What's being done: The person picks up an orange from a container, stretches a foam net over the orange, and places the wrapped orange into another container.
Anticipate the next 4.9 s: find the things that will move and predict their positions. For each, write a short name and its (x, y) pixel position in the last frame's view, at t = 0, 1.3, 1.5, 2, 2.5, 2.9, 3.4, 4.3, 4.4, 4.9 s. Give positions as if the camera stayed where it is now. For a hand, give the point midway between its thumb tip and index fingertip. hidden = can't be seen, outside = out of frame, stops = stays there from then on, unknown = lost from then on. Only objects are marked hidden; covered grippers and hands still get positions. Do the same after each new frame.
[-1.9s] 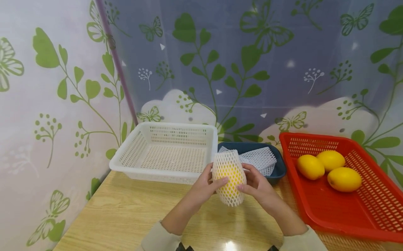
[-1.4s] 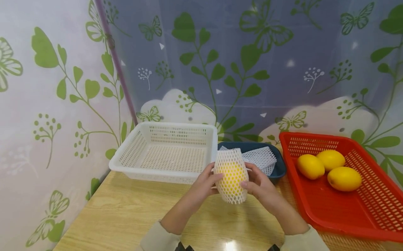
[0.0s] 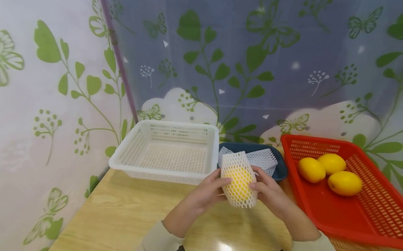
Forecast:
orange wrapped in white foam net: (239, 181) (237, 187) (237, 187) (225, 168) (189, 149) (164, 140) (152, 140) (146, 146) (146, 147) (151, 154)
left hand: (230, 171) (230, 176) (230, 176) (217, 160) (184, 141) (164, 134) (155, 136) (149, 147) (149, 149) (151, 155)
right hand: (245, 172) (242, 178) (243, 178) (245, 170) (224, 162) (210, 159) (205, 161) (205, 165) stops

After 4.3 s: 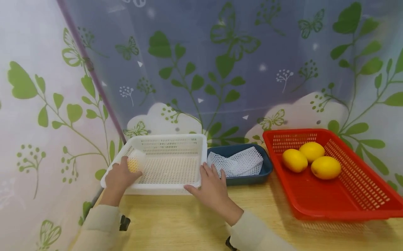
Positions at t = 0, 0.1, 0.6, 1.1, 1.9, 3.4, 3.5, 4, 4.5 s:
orange wrapped in white foam net: (134, 162) (134, 164) (140, 170) (139, 171) (133, 175) stops
left hand: (138, 163) (138, 165) (140, 170) (140, 165) (183, 153) (291, 188) stops
right hand: (194, 172) (194, 172) (194, 172) (194, 171) (224, 154) (279, 153) (281, 155) (282, 157) (284, 152)

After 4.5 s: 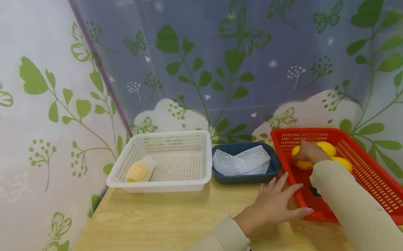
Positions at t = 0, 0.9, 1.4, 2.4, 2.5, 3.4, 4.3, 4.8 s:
yellow orange: (302, 158) (299, 144) (275, 152) (244, 183) (244, 183) (242, 196) (240, 190) (241, 195)
left hand: (302, 192) (268, 173) (245, 159) (242, 174) (242, 174) (239, 181) (238, 184) (242, 191)
right hand: (292, 151) (291, 139) (269, 149) (241, 180) (240, 180) (237, 193) (237, 181) (240, 181)

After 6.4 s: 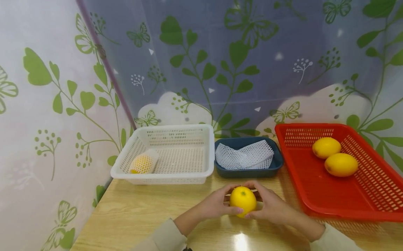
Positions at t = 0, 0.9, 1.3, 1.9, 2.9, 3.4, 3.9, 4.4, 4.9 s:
yellow orange: (242, 201) (241, 204) (241, 206) (242, 209) (242, 209) (242, 210) stops
left hand: (241, 193) (241, 194) (241, 196) (243, 200) (241, 201) (242, 201) (244, 202) (241, 196) (219, 172)
right hand: (241, 196) (241, 193) (241, 161) (237, 142) (239, 152) (236, 152) (239, 144) (241, 142) (254, 152)

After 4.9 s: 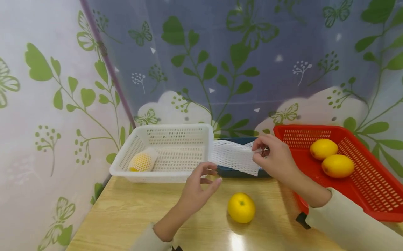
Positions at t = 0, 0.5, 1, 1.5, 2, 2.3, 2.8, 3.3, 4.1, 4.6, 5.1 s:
white foam net sleeve: (236, 157) (235, 166) (234, 170) (237, 187) (237, 208) (232, 207) (236, 197) (237, 177) (244, 181) (242, 198) (242, 204)
left hand: (219, 171) (215, 161) (211, 162) (223, 170) (228, 178) (229, 179) (225, 174) (218, 168) (228, 180) (228, 195) (228, 200)
right hand: (253, 151) (254, 167) (248, 166) (242, 155) (229, 175) (234, 178) (240, 172) (249, 163) unknown

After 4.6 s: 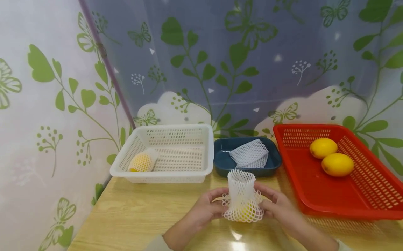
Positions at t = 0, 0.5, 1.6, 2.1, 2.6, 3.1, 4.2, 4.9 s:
yellow orange: (243, 208) (243, 208) (242, 206) (242, 196) (241, 197) (239, 196) (243, 194) (239, 195)
white foam net sleeve: (242, 197) (243, 203) (243, 197) (243, 187) (242, 188) stops
left hand: (229, 195) (229, 200) (231, 190) (230, 179) (230, 179) (227, 179) (229, 183) (227, 179)
right hand: (253, 190) (252, 200) (250, 190) (248, 179) (246, 178) stops

